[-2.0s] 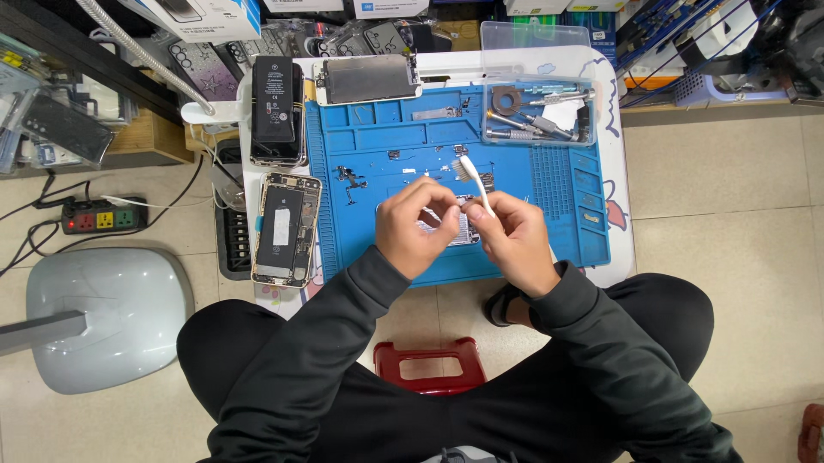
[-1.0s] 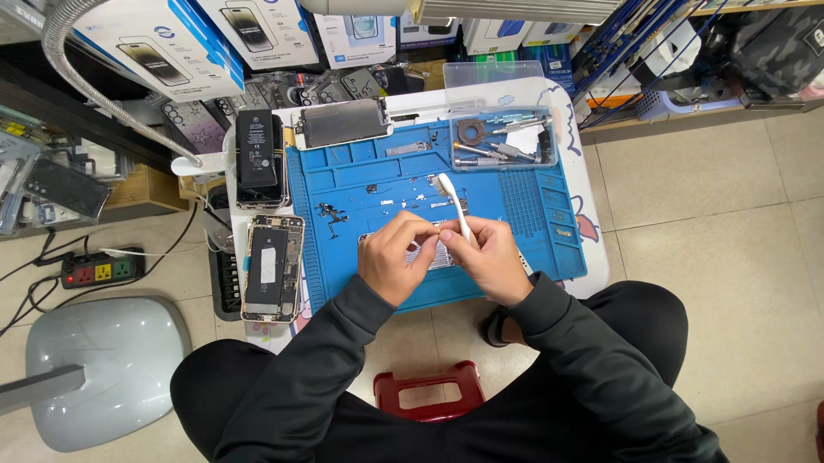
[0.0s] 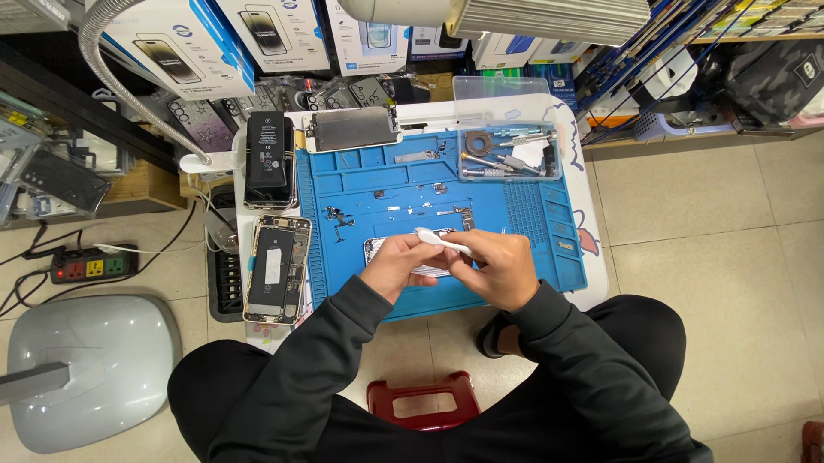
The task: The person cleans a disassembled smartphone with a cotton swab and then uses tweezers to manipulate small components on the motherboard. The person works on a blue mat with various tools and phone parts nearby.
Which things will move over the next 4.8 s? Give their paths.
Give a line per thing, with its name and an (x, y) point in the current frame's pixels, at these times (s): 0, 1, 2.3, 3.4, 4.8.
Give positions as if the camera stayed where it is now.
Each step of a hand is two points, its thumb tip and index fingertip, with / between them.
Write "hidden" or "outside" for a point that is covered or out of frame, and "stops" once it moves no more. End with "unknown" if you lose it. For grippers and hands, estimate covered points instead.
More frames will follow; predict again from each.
white toothbrush: (465, 250) (442, 238) stops
left hand: (446, 246)/(452, 249) (409, 222)/(411, 222) (411, 220)/(423, 221) (409, 217)/(416, 218) (411, 217)/(416, 217)

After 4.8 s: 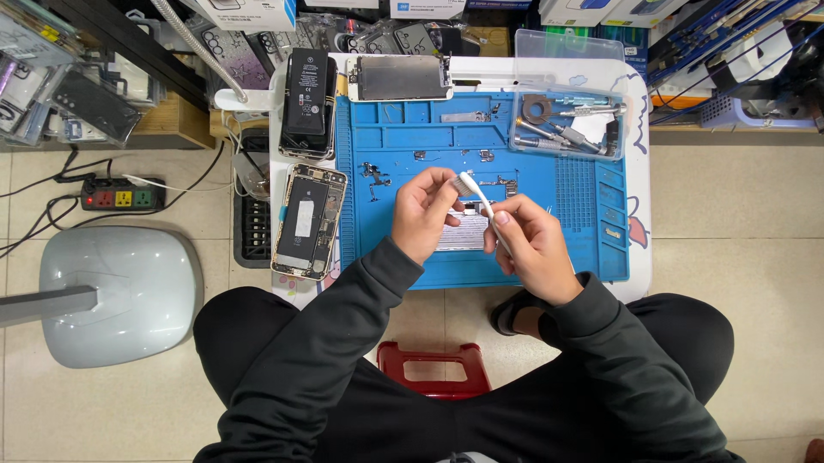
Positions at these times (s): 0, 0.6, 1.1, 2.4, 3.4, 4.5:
white toothbrush: (492, 216) (492, 217) (503, 208) (370, 170) (336, 156) (346, 161)
metal tweezers: (560, 250) (560, 250) (560, 250) (560, 250) (560, 250) (555, 220)
left hand: (455, 184)/(460, 184) (458, 188)/(463, 186) (458, 186)/(462, 186) (451, 202)/(446, 200) (443, 185)/(442, 175) (465, 229)/(469, 220)
right hand: (500, 215)/(483, 216) (499, 217)/(482, 217) (511, 206)/(493, 204) (428, 193)/(440, 188) (340, 165)/(336, 143) (562, 229)/(548, 227)

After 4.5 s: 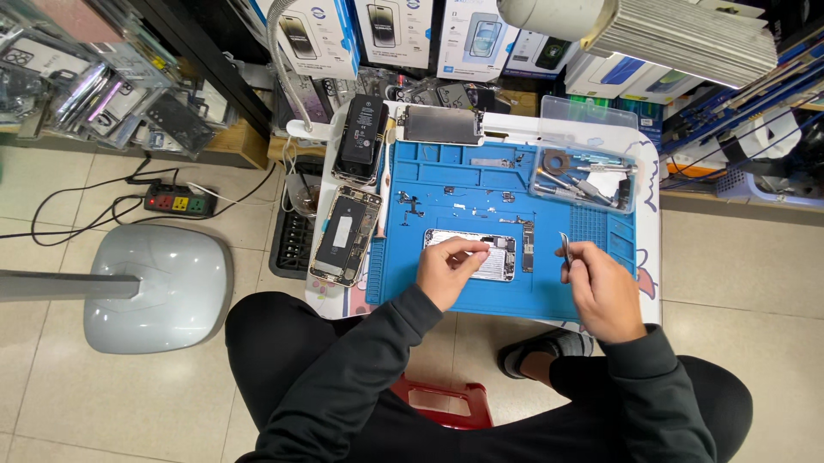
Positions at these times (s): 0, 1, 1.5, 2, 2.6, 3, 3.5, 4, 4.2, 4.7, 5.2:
metal tweezers: (568, 257) (521, 272) (535, 254) (523, 250) (514, 250) (484, 268) hidden hidden hidden hidden hidden
left hand: (485, 255)/(489, 247) (494, 264)/(497, 249) (492, 255)/(494, 250) (485, 242)/(487, 240) (480, 245)/(484, 244) (428, 278)/(445, 248) (431, 277)/(451, 237) (429, 274)/(452, 232) (431, 269)/(455, 230) (427, 258)/(459, 224) (430, 257)/(458, 227)
right hand: (574, 265)/(561, 262) (509, 269)/(500, 260) (519, 252)/(513, 242) (520, 251)/(516, 243) (516, 253)/(510, 251) (484, 268)/(483, 269) (474, 273)/(475, 275) (473, 273)/(475, 276) (475, 271)/(478, 273) (479, 264)/(477, 264) (476, 266)/(475, 265)

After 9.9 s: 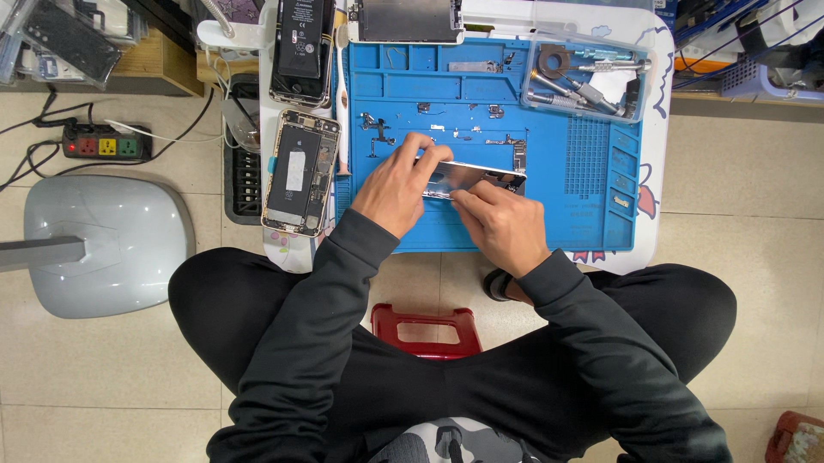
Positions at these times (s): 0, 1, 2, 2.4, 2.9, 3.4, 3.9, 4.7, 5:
metal tweezers: hidden hidden (471, 205) (470, 210) (471, 205) (532, 170) (572, 156) (564, 188) (561, 192)
left hand: (410, 188)/(446, 156) (408, 193)/(444, 155) (414, 203)/(428, 148) (415, 203)/(422, 147) (409, 174)/(412, 135) (369, 112)/(367, 112) (368, 119)/(366, 119) (374, 109)/(378, 110) (369, 112)/(377, 106)
right hand: (461, 200)/(459, 202) (461, 198)/(461, 203) (477, 210)/(473, 200) (478, 214)/(474, 200) (476, 210)/(475, 199) (526, 165)/(528, 174) (567, 150)/(569, 156) (557, 192)/(568, 184) (550, 196)/(568, 183)

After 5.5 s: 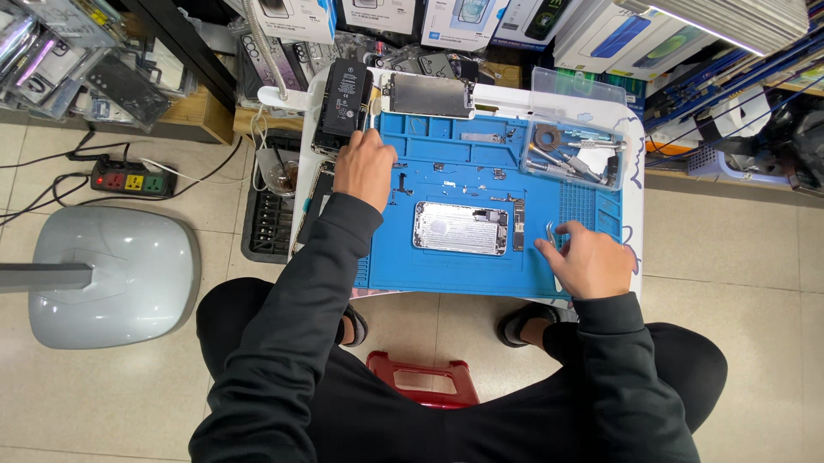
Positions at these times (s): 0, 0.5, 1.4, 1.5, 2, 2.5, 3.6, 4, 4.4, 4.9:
white toothbrush: hidden hidden hidden hidden hidden (434, 183) (545, 210) (547, 231) (543, 236) (540, 231)
left hand: (381, 167)/(389, 161) (394, 162)/(400, 157) (393, 124)/(393, 116) (392, 117)/(389, 106) (382, 103)/(373, 91) (429, 144)/(417, 140) (504, 204)/(496, 194) (519, 228)/(515, 217) (507, 237)/(497, 221) (507, 232)/(505, 219)
right hand: (542, 244)/(561, 236) (538, 244)/(556, 232) (414, 260)/(408, 250) (391, 249)/(386, 237) (371, 219)/(375, 216) (437, 253)/(437, 254) (529, 227)/(525, 219) (512, 223)/(540, 252) (506, 239)/(511, 237) (504, 235)/(507, 224)

